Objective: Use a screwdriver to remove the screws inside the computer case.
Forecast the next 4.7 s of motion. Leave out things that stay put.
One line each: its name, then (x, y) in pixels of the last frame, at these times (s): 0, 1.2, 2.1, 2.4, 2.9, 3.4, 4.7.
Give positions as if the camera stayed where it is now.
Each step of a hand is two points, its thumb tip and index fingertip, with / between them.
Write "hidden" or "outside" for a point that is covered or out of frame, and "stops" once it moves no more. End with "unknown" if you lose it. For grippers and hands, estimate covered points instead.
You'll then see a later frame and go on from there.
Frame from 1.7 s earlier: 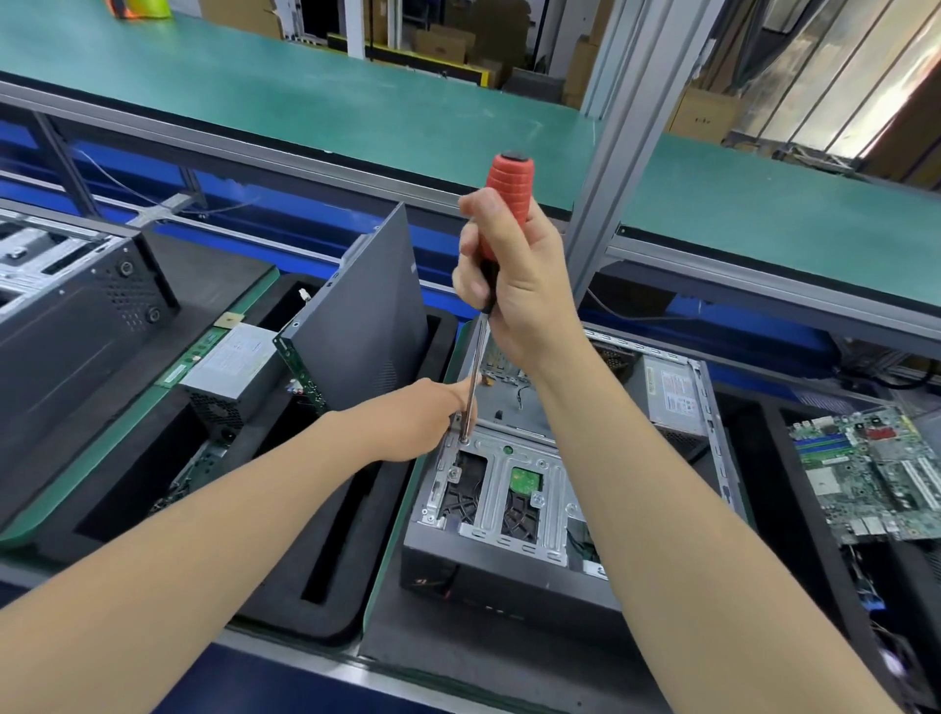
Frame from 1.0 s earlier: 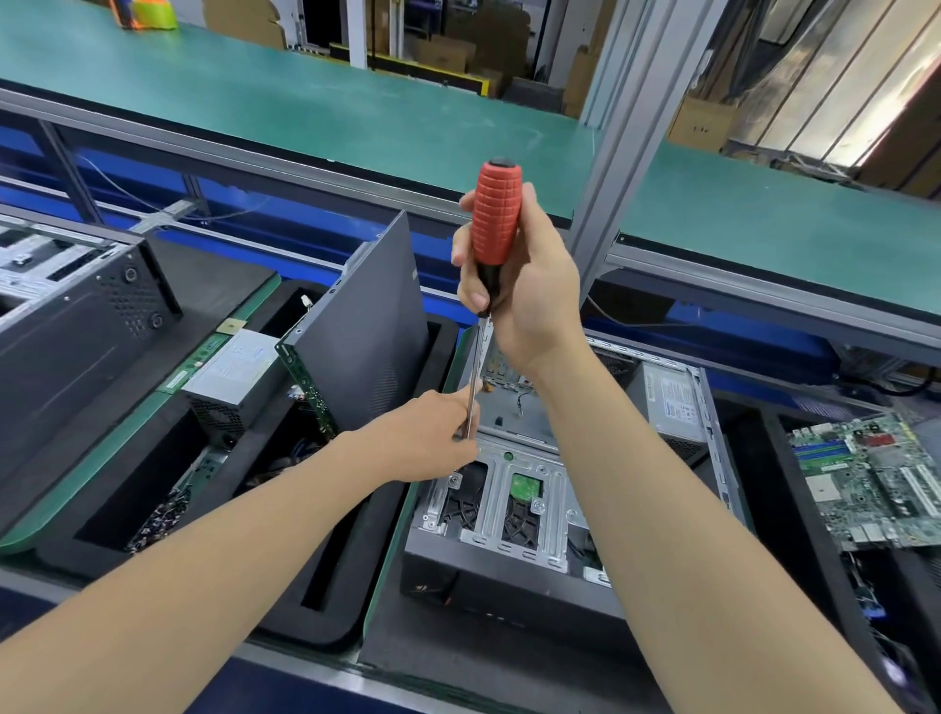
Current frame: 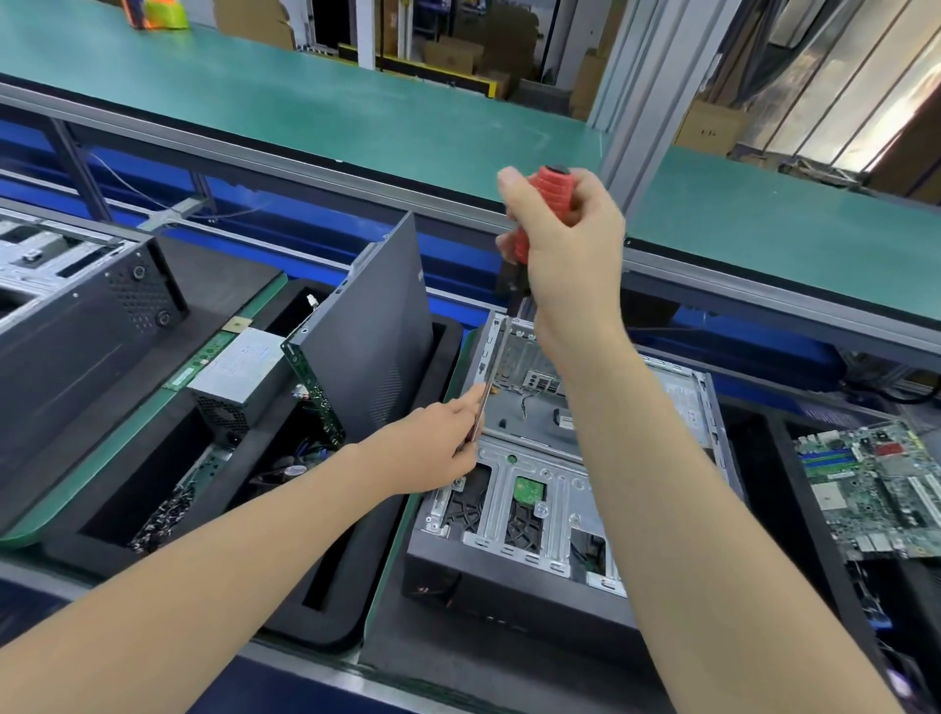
red-handled long screwdriver: (519, 287) (601, 275) outside (935, 548) (848, 688) (846, 695) (588, 359)
left hand: (473, 443)/(464, 436) (506, 398)/(487, 360) (760, 447)/(764, 434) (834, 539)/(851, 525) (800, 656)/(796, 638) (808, 647)/(800, 642) (490, 448)/(505, 463)
right hand: (509, 187)/(524, 203) (588, 188)/(614, 220) outside (920, 455)/(937, 477) (804, 594)/(818, 609) (798, 604)/(814, 620) (617, 273)/(635, 285)

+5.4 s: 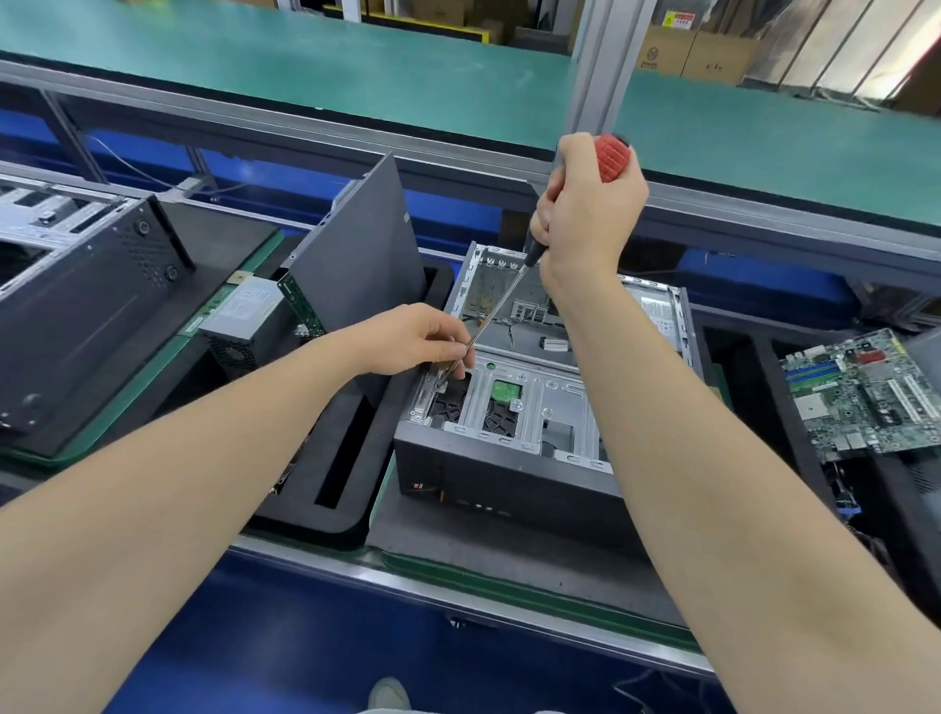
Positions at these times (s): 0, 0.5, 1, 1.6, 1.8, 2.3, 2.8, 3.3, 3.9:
red-handled long screwdriver: (535, 250) (459, 235) (450, 223) (463, 220) (470, 229) (478, 225) (478, 219) (469, 225) (441, 217)
left hand: (467, 350)/(472, 366) (479, 331)/(480, 340) (505, 347)/(463, 360) (508, 349)/(459, 366) (508, 349)/(462, 365) (507, 355)/(460, 361) stops
right hand: (557, 164)/(570, 168) (410, 139)/(450, 160) (414, 117)/(430, 137) (431, 110)/(457, 126) (449, 127)/(470, 141) (473, 116)/(489, 133) (470, 109)/(484, 127) (454, 128)/(472, 133) (408, 136)/(410, 150)

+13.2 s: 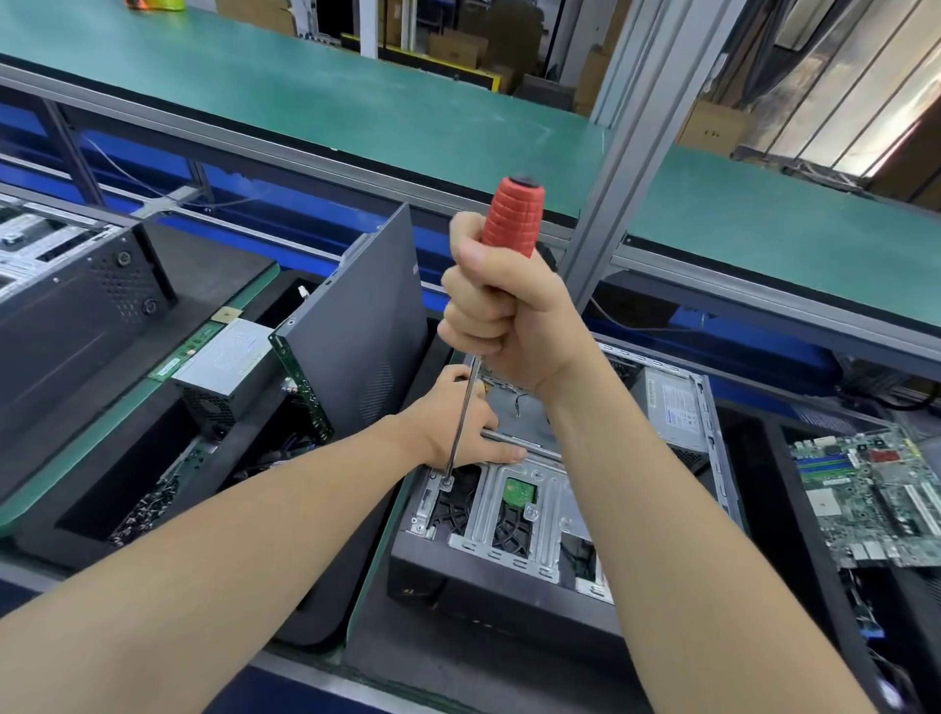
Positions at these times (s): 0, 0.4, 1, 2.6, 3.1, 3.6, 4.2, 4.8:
red-handled long screwdriver: (484, 324) (463, 308) (514, 316) (485, 314) (474, 306) (522, 297) (633, 300) (858, 398)
right hand: (436, 253)/(480, 262) (430, 228)/(444, 234) (485, 246)/(525, 274) (517, 194)/(455, 259) (528, 201)/(443, 218) (587, 183)/(495, 205) (729, 185)/(625, 197) (855, 296)/(828, 331)

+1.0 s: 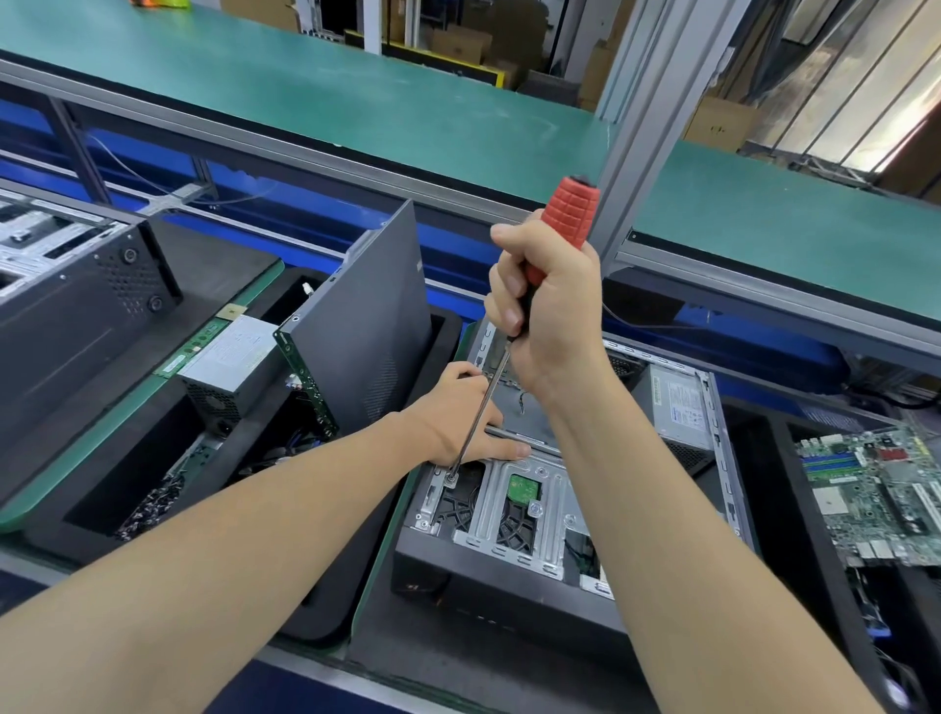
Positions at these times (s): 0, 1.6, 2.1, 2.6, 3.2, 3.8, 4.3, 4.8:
red-handled long screwdriver: (519, 312) (490, 310) (479, 302) (527, 293) (639, 296) (867, 395) (880, 562) (894, 571)
right hand: (490, 242)/(530, 270) (523, 189)/(460, 254) (534, 195)/(448, 214) (594, 178)/(501, 200) (737, 179)/(632, 192) (865, 292)/(837, 327) (873, 457)/(865, 481) (892, 471)/(873, 490)

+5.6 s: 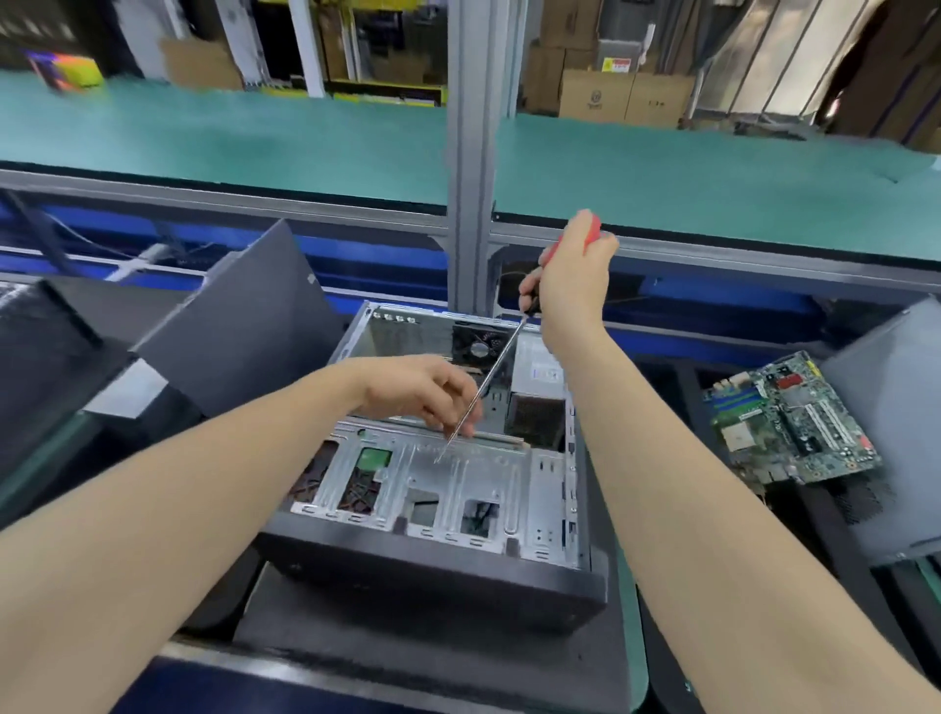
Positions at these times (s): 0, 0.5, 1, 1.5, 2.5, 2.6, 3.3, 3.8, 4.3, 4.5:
red-handled long screwdriver: (525, 318) (437, 313) (425, 320) (365, 315) (308, 341) (293, 351) (330, 322) (328, 315) (334, 318) (331, 326)
left hand: (455, 422)/(472, 420) (384, 439)/(402, 439) (391, 445)/(394, 445) (384, 459)/(390, 445) (368, 472)/(429, 419) (386, 438)/(420, 423) (429, 423)/(392, 425) (434, 425)/(391, 430) (433, 422)/(392, 422) (432, 422)/(378, 432)
right hand: (585, 218)/(566, 241) (474, 201)/(467, 222) (452, 209)/(451, 225) (375, 196)/(340, 229) (236, 254)/(275, 263) (222, 288)/(263, 262) (272, 222)/(313, 247) (277, 221)/(294, 214) (272, 198)/(312, 232) (264, 236)/(298, 235)

